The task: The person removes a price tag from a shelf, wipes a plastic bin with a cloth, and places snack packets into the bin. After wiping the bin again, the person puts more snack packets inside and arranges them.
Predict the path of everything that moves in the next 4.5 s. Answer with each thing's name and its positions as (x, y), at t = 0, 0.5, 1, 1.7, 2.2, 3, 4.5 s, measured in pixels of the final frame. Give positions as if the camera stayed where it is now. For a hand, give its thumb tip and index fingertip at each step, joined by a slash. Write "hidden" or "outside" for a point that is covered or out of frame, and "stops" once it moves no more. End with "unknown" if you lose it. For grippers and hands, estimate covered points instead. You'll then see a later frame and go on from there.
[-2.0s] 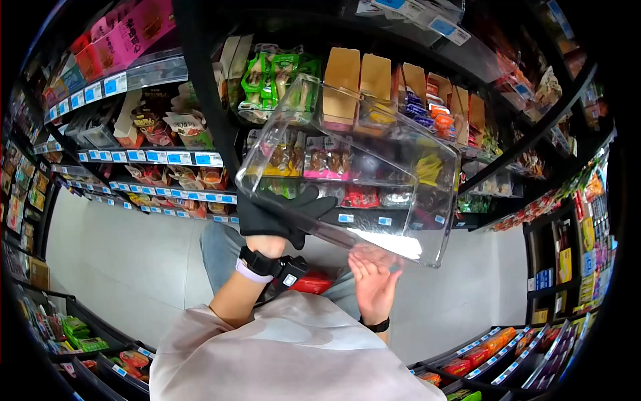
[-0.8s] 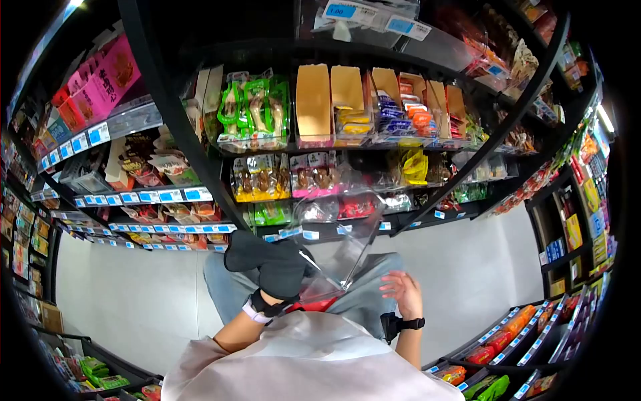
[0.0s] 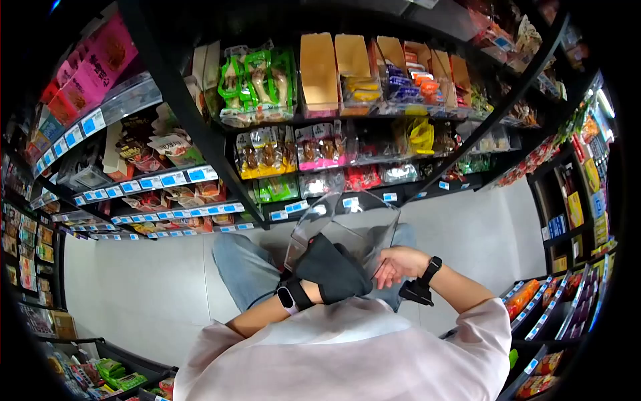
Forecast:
empty clear plastic bin: (343, 241) (352, 218) (325, 114) outside outside outside outside
dark gray and maroon cloth: (330, 269) (196, 254) (240, 245) (287, 251) stops
left hand: (352, 277)/(346, 271) (176, 228)/(164, 224) (218, 225)/(235, 225) (298, 240)/(297, 243) (297, 245)/(295, 253) (298, 236)/(299, 239) (302, 245)/(299, 252)
right hand: (377, 254)/(375, 275) (399, 251)/(398, 264) (443, 167)/(427, 179) outside outside outside (220, 6)/outside

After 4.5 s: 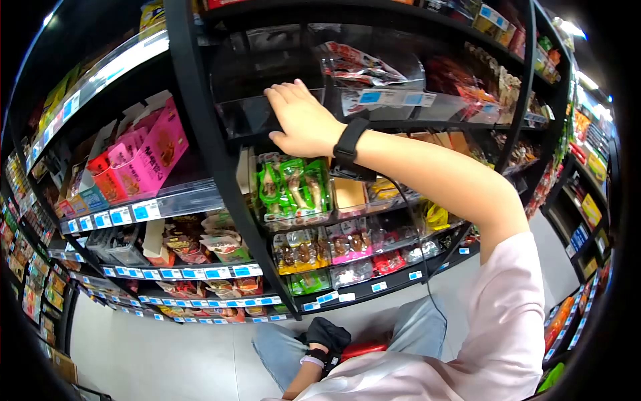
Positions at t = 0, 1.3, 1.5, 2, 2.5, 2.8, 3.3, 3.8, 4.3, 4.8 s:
right hand: (274, 129)/(271, 87) (414, 72)/(422, 73) (418, 72)/(427, 70) (428, 97)/(420, 90) (407, 96)/(406, 83) (402, 98)/(402, 83) (358, 100)/(390, 82) (358, 94)/(389, 83) (362, 96)/(389, 84) (367, 97)/(401, 82)

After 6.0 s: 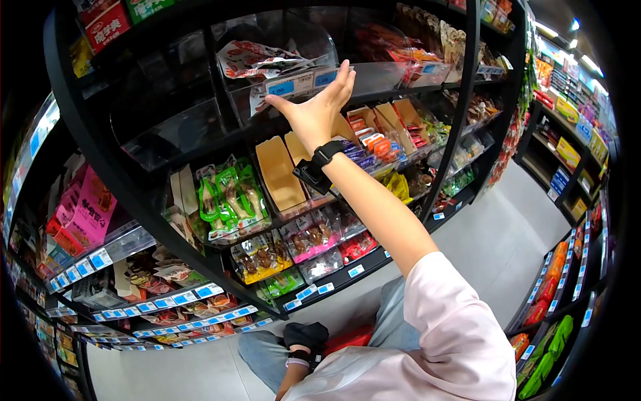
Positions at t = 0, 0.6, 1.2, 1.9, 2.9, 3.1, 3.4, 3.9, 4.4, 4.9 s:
right hand: (273, 96)/(350, 59) (270, 97)/(346, 60) (319, 105)/(337, 73) (314, 98)/(343, 69) (344, 80)/(341, 62) (345, 80)/(341, 62) (344, 81)/(340, 65) (313, 73)/(312, 65) (309, 73)/(308, 67) (309, 65)/(308, 57)

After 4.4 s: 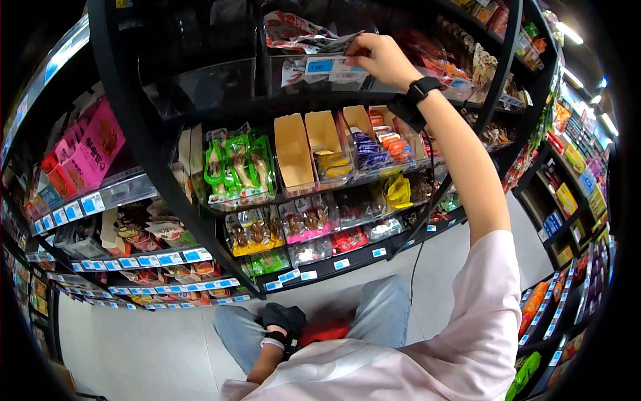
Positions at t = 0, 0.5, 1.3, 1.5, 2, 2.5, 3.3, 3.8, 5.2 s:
dark gray and maroon cloth: (284, 319) (283, 319) (284, 318) (284, 322) (283, 303) (305, 300) (323, 314) (321, 317) (272, 331)
price tag in clear holder: (330, 66) (328, 59) (281, 114) (285, 123) (298, 168) (309, 249) (322, 257) (308, 263) (264, 303)
loose blue and white price tag: (367, 66) (367, 66) hidden hidden hidden hidden hidden hidden (331, 149)
left hand: (292, 313)/(293, 319) (293, 315)/(294, 322) (293, 310)/(296, 315) (299, 316)/(298, 319) (293, 311)/(287, 309) (313, 286)/(312, 270) (299, 267)/(338, 281) (302, 268)/(324, 264) (252, 305)/(259, 301)
right hand: (351, 58)/(350, 52) (353, 50)/(354, 43) (303, 107)/(305, 102) (303, 122)/(308, 121) (324, 170)/(326, 166) (359, 251)/(354, 241) (365, 266)/(363, 268) (350, 274)/(346, 269) (345, 152)/(341, 148)

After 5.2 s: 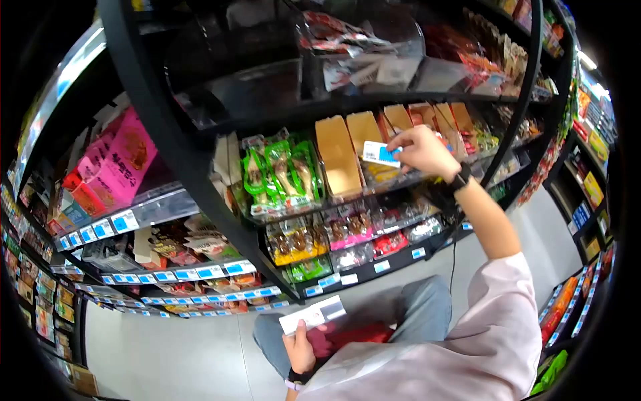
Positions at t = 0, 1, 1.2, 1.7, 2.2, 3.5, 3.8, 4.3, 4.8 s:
dark gray and maroon cloth: (322, 343) (362, 332) (368, 331) (373, 338) (372, 339) (375, 340) (366, 337) (364, 334) (338, 345)
price tag in clear holder: (312, 315) (343, 302) (345, 304) (354, 312) (353, 314) (359, 314) (347, 305) (341, 299) (261, 110)
loose blue and white price tag: (382, 153) (416, 270) (408, 274) (405, 288) (400, 293) (388, 303) (375, 298) (370, 286) (322, 102)
left hand: (302, 318)/(309, 313) (343, 300)/(357, 292) (345, 302)/(360, 294) (357, 310)/(369, 301) (359, 312)/(369, 302) (363, 313)/(370, 305) (348, 304)/(363, 299) (337, 301)/(354, 296) (320, 314)/(338, 305)
right hand: (396, 156)/(391, 152) (422, 270)/(431, 256) (414, 274)/(423, 259) (412, 284)/(420, 261) (408, 290)/(406, 263) (405, 292)/(393, 270) (401, 302)/(400, 290) (379, 300)/(371, 297) (318, 99)/(306, 86)

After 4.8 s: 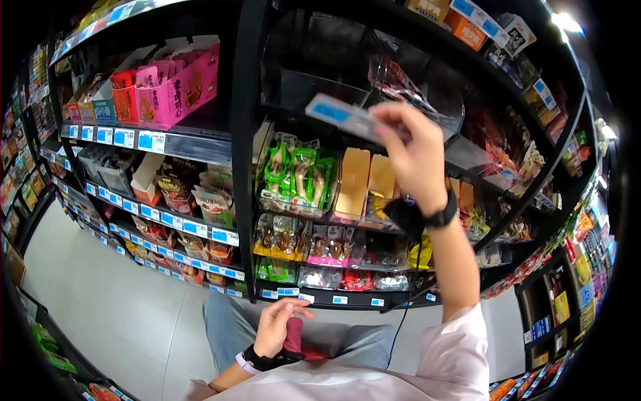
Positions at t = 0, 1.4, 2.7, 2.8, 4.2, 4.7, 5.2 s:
dark gray and maroon cloth: (293, 336) (284, 330) (293, 336) (292, 335) (269, 348) (271, 345) (303, 340)
price tag in clear holder: (339, 114) (299, 82) stops
loose blue and white price tag: (379, 130) (334, 90) stops
clear plastic bin with red and white snack packets: (413, 92) (413, 92) (413, 92) (418, 102) (414, 98) (431, 102) (435, 224)
left hand: (290, 301)/(307, 301) (280, 301)/(293, 300) (286, 312)/(298, 313) (284, 314)/(297, 315) (258, 325)/(272, 325) (262, 320)/(274, 321) (302, 319)/(313, 319)
right hand: (381, 127)/(377, 114) (333, 95)/(331, 68) (434, 139)/(442, 120) (430, 135)/(441, 116) (434, 132)/(450, 117) (455, 147)/(474, 136) (464, 295)/(474, 293)

